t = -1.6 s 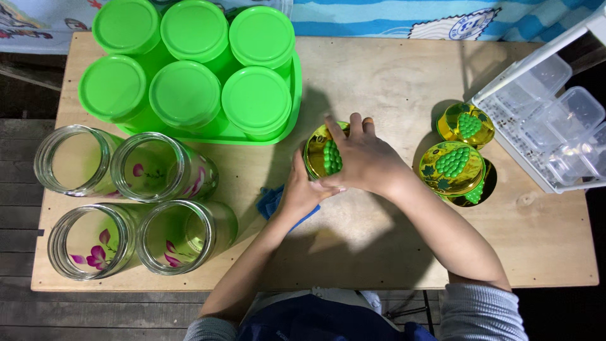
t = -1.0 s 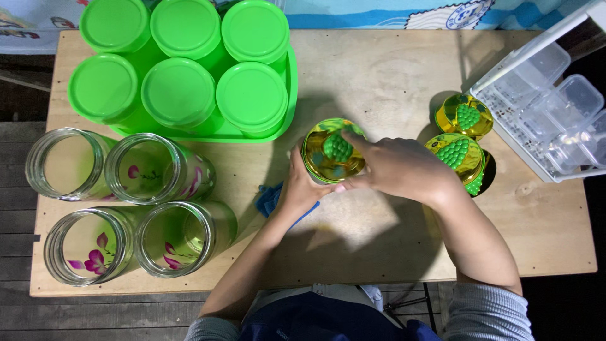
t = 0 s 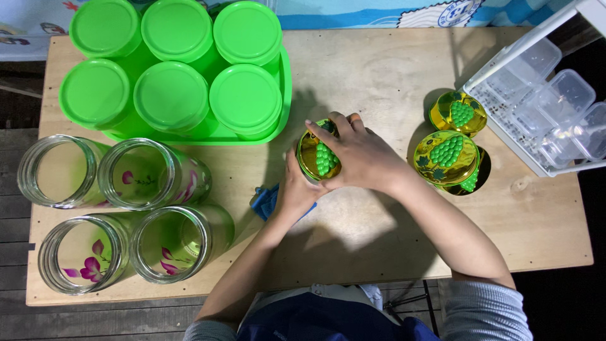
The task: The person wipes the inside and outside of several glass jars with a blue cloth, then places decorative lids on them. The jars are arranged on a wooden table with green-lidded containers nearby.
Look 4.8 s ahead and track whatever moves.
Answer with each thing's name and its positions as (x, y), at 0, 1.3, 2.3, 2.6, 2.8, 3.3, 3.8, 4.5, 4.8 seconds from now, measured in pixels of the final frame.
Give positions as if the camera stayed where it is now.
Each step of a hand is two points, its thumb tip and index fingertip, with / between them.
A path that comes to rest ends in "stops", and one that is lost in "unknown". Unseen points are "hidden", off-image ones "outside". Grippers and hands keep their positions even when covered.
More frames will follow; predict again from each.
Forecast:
gold lid with grape design: (325, 151) (342, 147) (337, 149) (336, 150) (336, 152) (335, 148) (352, 110) (358, 66) (354, 65)
glass jar with flower print: (320, 170) (336, 167) (336, 168) (335, 169) (334, 170) (333, 165) (349, 130) (353, 92) (350, 93)
left hand: (336, 184)/(299, 139) (336, 186)/(310, 121) (337, 189)/(305, 129) (347, 197)/(298, 138) (344, 193)/(298, 140) (338, 184)/(299, 149) (340, 149)/(311, 102) (340, 95)/(317, 61) (335, 107)/(317, 60)
right hand: (324, 195)/(309, 125) (357, 183)/(382, 133) (348, 194)/(364, 148) (361, 185)/(365, 145) (362, 174)/(361, 128) (356, 177)/(352, 120) (361, 147)/(379, 91) (346, 113)/(382, 67) (341, 110)/(381, 67)

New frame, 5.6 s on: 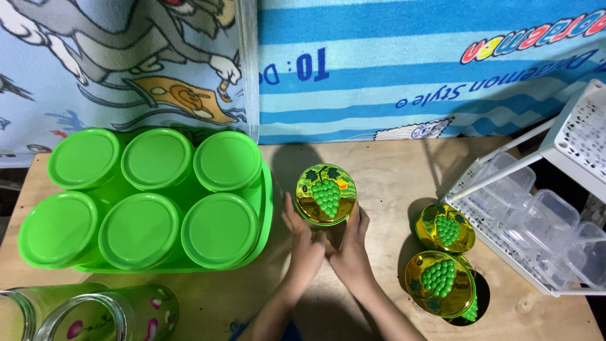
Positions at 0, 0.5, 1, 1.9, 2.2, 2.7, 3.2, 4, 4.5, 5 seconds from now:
gold lid with grape design: (326, 193) (324, 184) (315, 161) (307, 158) stops
glass jar with flower print: (325, 213) (322, 205) (314, 184) (303, 175) stops
left hand: (319, 231)/(284, 196) (322, 237)/(291, 199) (313, 210)/(286, 174) (320, 236)/(291, 199) (326, 289)/(303, 246) outside outside outside outside outside
right hand: (324, 240)/(355, 197) (312, 240)/(351, 202) (301, 215)/(344, 181) (332, 255)/(353, 205) (333, 300)/(353, 251) outside outside outside/(144, 337) outside/(155, 339) outside

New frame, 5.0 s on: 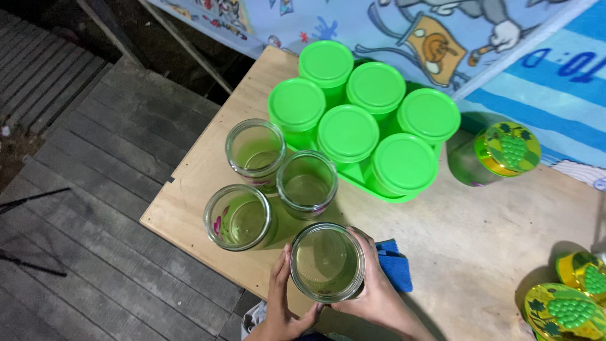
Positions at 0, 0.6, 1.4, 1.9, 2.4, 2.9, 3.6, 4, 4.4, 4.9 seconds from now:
glass jar with flower print: (327, 261) (437, 274) (520, 269) (491, 252) (490, 247) (490, 247) (490, 247) (478, 242) (476, 241) (469, 242)
blue cloth: (394, 266) (394, 266) (394, 266) (394, 266) (385, 275) (383, 275) (542, 298) (524, 257) (510, 243) (472, 215)
left hand: (319, 304)/(287, 256) (399, 309)/(393, 246) (463, 288)/(482, 231) (449, 272)/(463, 220) (387, 273)/(389, 245) (383, 267)/(378, 253) (465, 287)/(452, 217) (467, 283)/(448, 206) (466, 281)/(454, 208) (459, 282)/(447, 208)
right hand: (329, 305)/(353, 228) (407, 311)/(475, 249) (465, 292)/(551, 260) (445, 272)/(514, 243) (460, 276)/(547, 262) (470, 290)/(475, 274) (540, 304)/(544, 298) (500, 274)/(528, 244) (502, 250)/(527, 228) (484, 227)/(477, 209)

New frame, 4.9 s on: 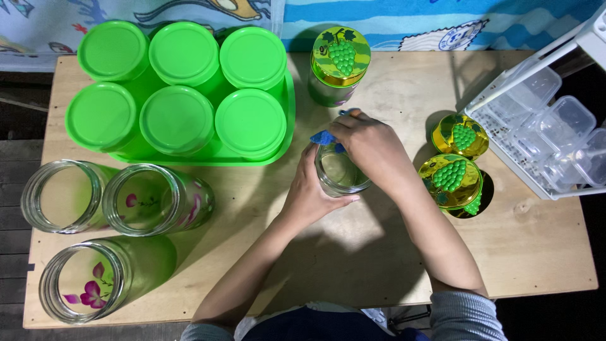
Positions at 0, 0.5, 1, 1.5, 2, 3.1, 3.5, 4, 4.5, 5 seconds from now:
blue cloth: (329, 138) (355, 138) (317, 149) (312, 157) (334, 142) (368, 167) (379, 168) (335, 188) (343, 191) (319, 186)
left hand: (356, 200)/(314, 140) (354, 201)/(313, 140) (347, 205)/(313, 150) (346, 209)/(312, 145) (348, 205)/(314, 143) (348, 207)/(315, 144) (348, 206)/(315, 143) (342, 199)/(317, 140) (348, 203)/(315, 142) (336, 190)/(323, 144)
right hand: (346, 143)/(333, 130) (357, 140)/(359, 128) (339, 154)/(323, 139) (329, 182)/(312, 175) (343, 143)/(339, 128) (385, 182)/(362, 151) (388, 194)/(365, 176) (333, 201)/(337, 183) (352, 207)/(348, 190) (325, 197)/(335, 184)

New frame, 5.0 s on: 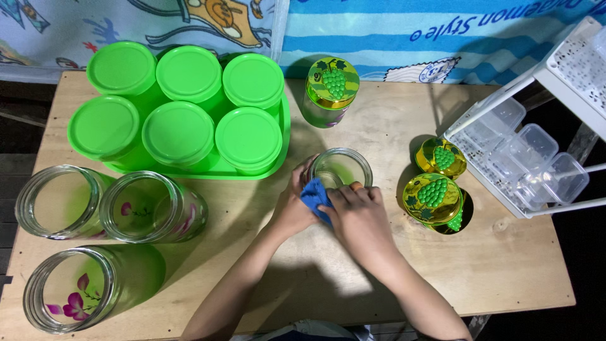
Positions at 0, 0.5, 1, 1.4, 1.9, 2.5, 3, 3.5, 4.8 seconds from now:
blue cloth: (317, 198) (316, 196) (328, 205) (313, 195) (370, 183) (330, 200) (365, 189) (315, 195) (360, 170)
left hand: (331, 205)/(320, 161) (331, 203)/(318, 159) (335, 214)/(311, 161) (329, 203)/(316, 162) (342, 219)/(312, 159) (338, 214)/(313, 159) (343, 219)/(311, 158) (334, 207)/(315, 160) (345, 221)/(311, 159)
right hand: (322, 210)/(331, 197) (318, 205)/(330, 197) (332, 215)/(340, 202) (315, 204)/(329, 198) (383, 210)/(363, 190) (346, 222)/(338, 192) (377, 215)/(358, 193) (326, 212)/(328, 196) (363, 177)/(371, 151)

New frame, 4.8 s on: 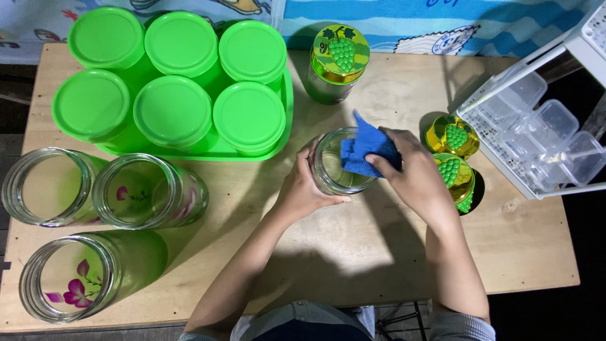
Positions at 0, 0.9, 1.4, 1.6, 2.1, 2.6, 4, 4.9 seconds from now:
glass jar with flower print: (342, 163) (339, 164) (349, 162) (343, 162) (344, 162) (343, 153) (327, 180) (331, 175)
blue cloth: (366, 150) (327, 146) (325, 162) (324, 151) (366, 144) (399, 167) (341, 169) (345, 198)
left hand: (349, 202)/(314, 138) (351, 201)/(314, 146) (349, 201)/(317, 142) (350, 200)/(312, 144) (351, 202)/(314, 138) (350, 190)/(312, 134) (316, 156)/(308, 164) (324, 163)/(298, 149)
right hand: (369, 157)/(379, 129) (341, 162)/(315, 151) (337, 188)/(313, 174) (335, 164)/(314, 148) (371, 147)/(374, 132) (403, 166)/(406, 152) (339, 183)/(344, 152) (337, 215)/(342, 181)

